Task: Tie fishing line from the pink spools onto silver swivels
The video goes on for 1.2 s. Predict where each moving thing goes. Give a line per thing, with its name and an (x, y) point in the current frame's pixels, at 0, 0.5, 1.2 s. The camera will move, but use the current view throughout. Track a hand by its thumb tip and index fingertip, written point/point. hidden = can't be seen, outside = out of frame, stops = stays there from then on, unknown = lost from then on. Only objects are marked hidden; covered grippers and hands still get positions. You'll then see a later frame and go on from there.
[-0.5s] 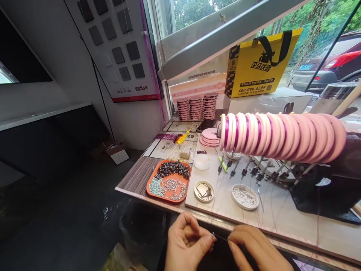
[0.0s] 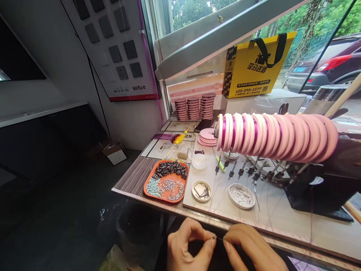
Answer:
thin fishing line: (220, 239) (215, 230) (206, 212)
left hand: (211, 239)/(210, 243) (210, 240)/(217, 249) (195, 238)/(204, 247)

